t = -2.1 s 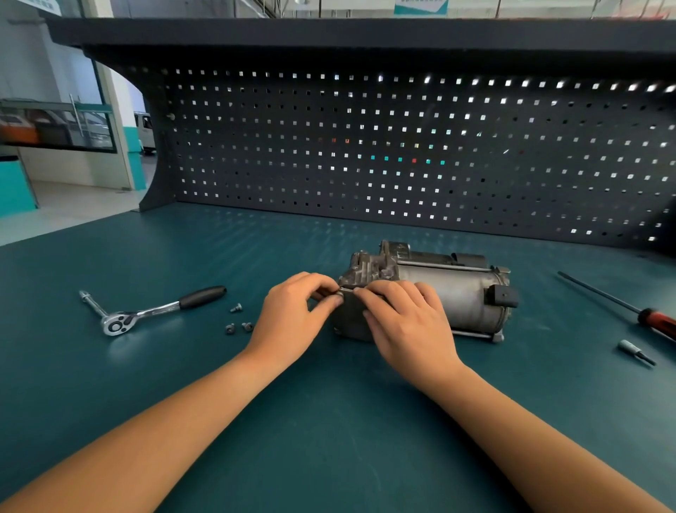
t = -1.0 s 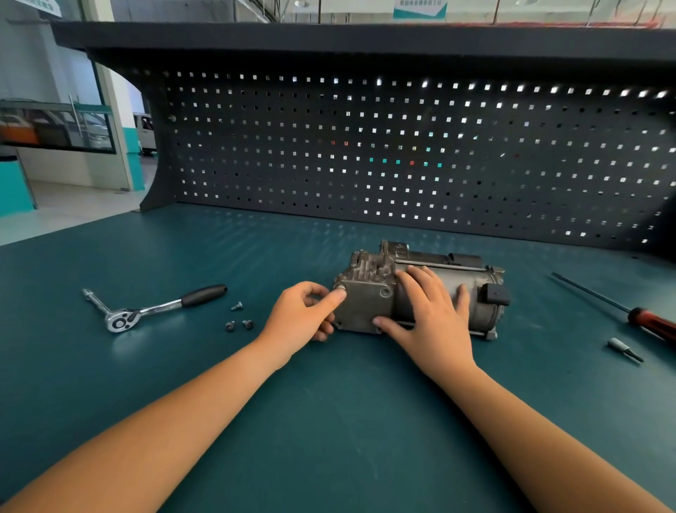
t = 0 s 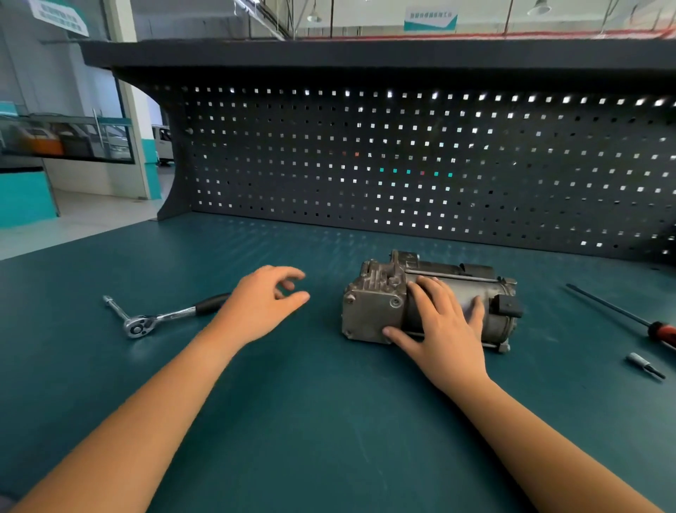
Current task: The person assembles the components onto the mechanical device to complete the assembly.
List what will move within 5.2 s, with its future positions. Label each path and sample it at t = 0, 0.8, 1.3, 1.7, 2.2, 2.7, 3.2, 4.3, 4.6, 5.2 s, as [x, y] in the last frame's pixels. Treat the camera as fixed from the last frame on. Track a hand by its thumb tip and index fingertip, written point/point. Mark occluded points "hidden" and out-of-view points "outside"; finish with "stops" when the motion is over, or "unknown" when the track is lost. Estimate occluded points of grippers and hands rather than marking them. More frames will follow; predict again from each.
small silver screw: [260, 332] [260, 332] [355, 301] [396, 307] [401, 306] [399, 303] stops
left hand: [307, 292]/[307, 274] [254, 329]/[257, 327] [345, 307]/[360, 304] [389, 307]/[391, 307] [396, 303]/[401, 303] [393, 294]/[392, 285] [390, 295]/[387, 285] [348, 290]/[348, 270] [350, 294]/[354, 277] [215, 312]/[214, 305]
right hand: [384, 324]/[408, 276] [386, 318]/[408, 276] [383, 321]/[406, 276] [383, 320]/[406, 276] [386, 316]/[407, 276] [386, 315]/[407, 275] [399, 303]/[410, 278] [395, 312]/[408, 284] [393, 312]/[408, 285] [417, 302]/[428, 279]

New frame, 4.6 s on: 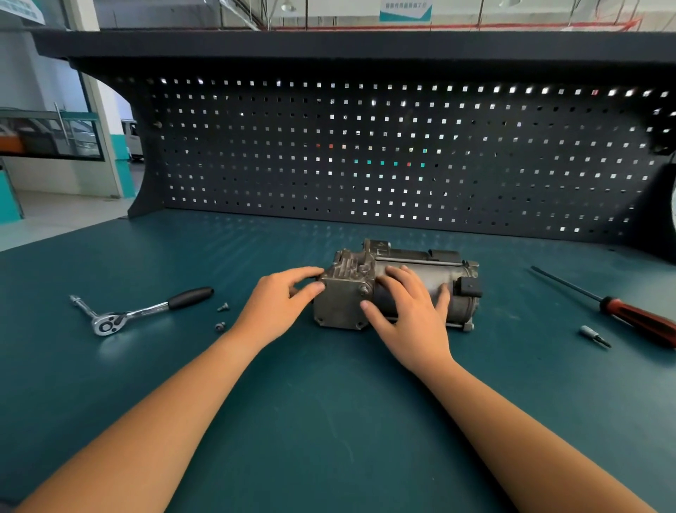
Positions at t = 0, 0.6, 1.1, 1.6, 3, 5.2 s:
ratchet wrench with black handle: [147, 311] [145, 312] [116, 246] [131, 326] [242, 344] [332, 359]
left hand: [321, 282]/[326, 266] [188, 307]/[188, 300] [74, 196]/[106, 209] [159, 278]/[167, 320] [278, 325]/[250, 362] [377, 343]/[353, 382]
right hand: [364, 298]/[378, 272] [385, 288]/[396, 266] [326, 297]/[316, 323] [314, 299]/[294, 304] [305, 303]/[294, 300] unknown

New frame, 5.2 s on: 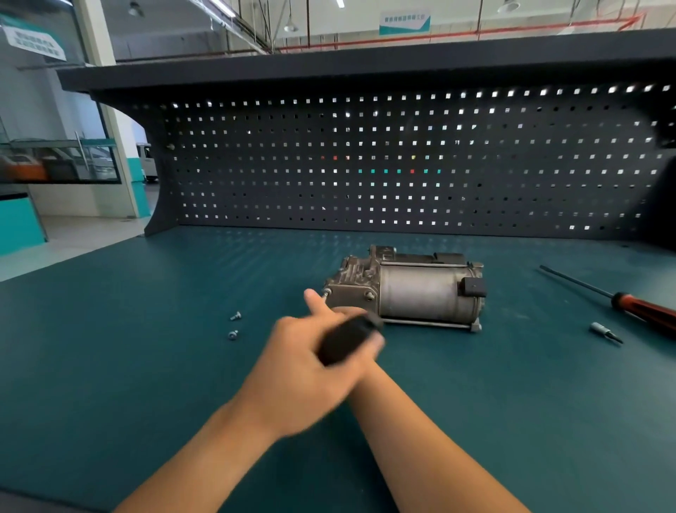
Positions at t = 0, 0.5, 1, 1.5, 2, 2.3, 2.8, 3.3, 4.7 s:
ratchet wrench with black handle: [333, 349] [226, 349] [363, 365] [245, 326] [267, 334] [244, 333] [263, 328] [289, 321] [350, 310]
left hand: [380, 340]/[357, 377] [190, 280]/[204, 339] [412, 366]/[370, 395] [255, 252]/[237, 314] [303, 293]/[282, 344] [272, 281]/[237, 337] [283, 269]/[250, 324] [307, 268]/[274, 319] [380, 247]/[364, 302]

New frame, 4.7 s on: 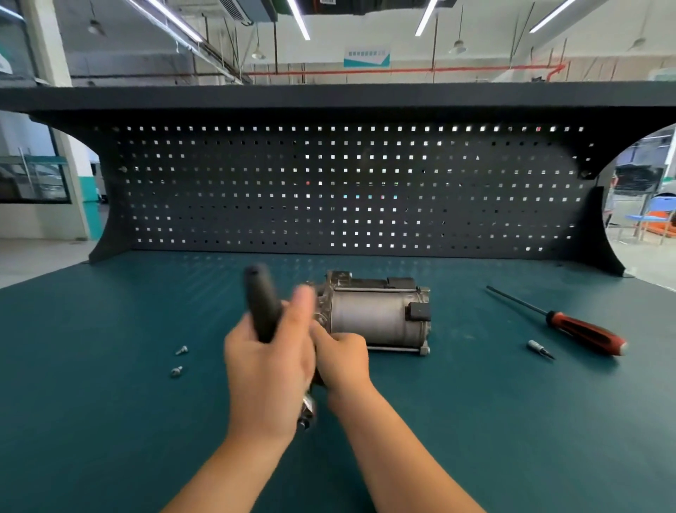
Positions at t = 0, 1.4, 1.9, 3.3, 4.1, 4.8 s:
ratchet wrench with black handle: [280, 349] [206, 409] [341, 421] [333, 401] [260, 347] [184, 340]
left hand: [309, 284]/[295, 339] [282, 369]/[286, 384] [295, 383]/[306, 335] [293, 374]/[293, 361] [263, 372]/[273, 351] [253, 358]/[272, 341]
right hand: [307, 322]/[310, 348] [298, 323]/[298, 360] [307, 321]/[312, 362] [349, 296]/[342, 319] [406, 300]/[409, 306] [397, 299]/[411, 291]

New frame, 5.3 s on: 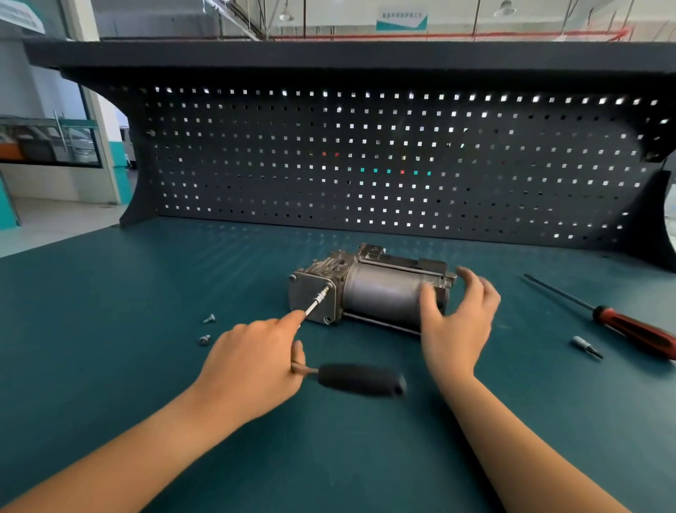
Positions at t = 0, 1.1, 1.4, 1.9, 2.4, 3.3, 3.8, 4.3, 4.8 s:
ratchet wrench with black handle: [315, 372] [233, 300] [308, 359] [258, 312] [303, 350] [288, 332] [295, 317] [327, 402] [211, 329]
left hand: [299, 331]/[313, 308] [278, 333]/[298, 324] [299, 338]/[312, 318] [314, 322]/[328, 317] [295, 343]/[323, 306] [287, 344]/[321, 308] [319, 320]/[308, 291] [289, 355]/[306, 294] [276, 319]/[296, 314]
right hand: [426, 284]/[451, 269] [310, 287]/[302, 317] [308, 290]/[302, 324] [312, 284]/[306, 316] [314, 292]/[303, 307] [307, 289]/[306, 317] [305, 288]/[303, 309] [306, 287]/[297, 309] [310, 284]/[293, 300]

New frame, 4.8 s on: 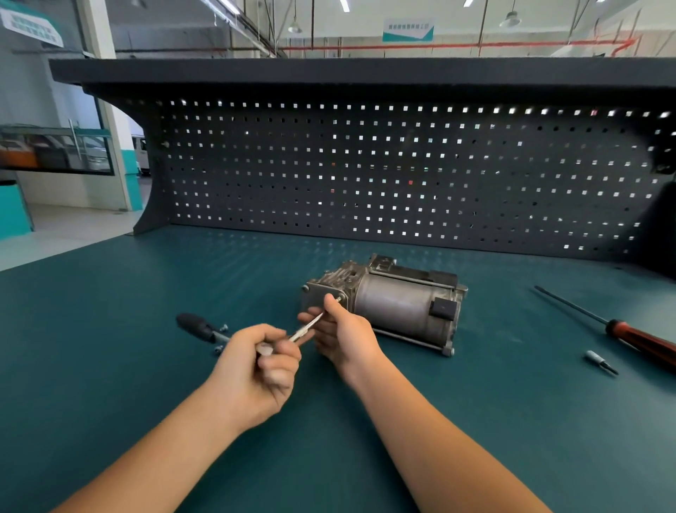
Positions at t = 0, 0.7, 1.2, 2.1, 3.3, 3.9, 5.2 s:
ratchet wrench with black handle: [227, 340] [226, 335] [313, 399] [307, 370] [322, 357] [277, 321] [321, 397]
left hand: [290, 331]/[309, 326] [291, 324]/[317, 334] [302, 355]/[304, 337] [299, 354]/[324, 337] [323, 352]/[327, 354] [293, 347]/[303, 352] [314, 356]/[326, 316]
right hand: [322, 296]/[305, 311] [320, 298]/[308, 315] [320, 298]/[314, 319] [321, 299]/[314, 323] [316, 298]/[317, 328] [321, 299]/[316, 325] [318, 303]/[314, 323]

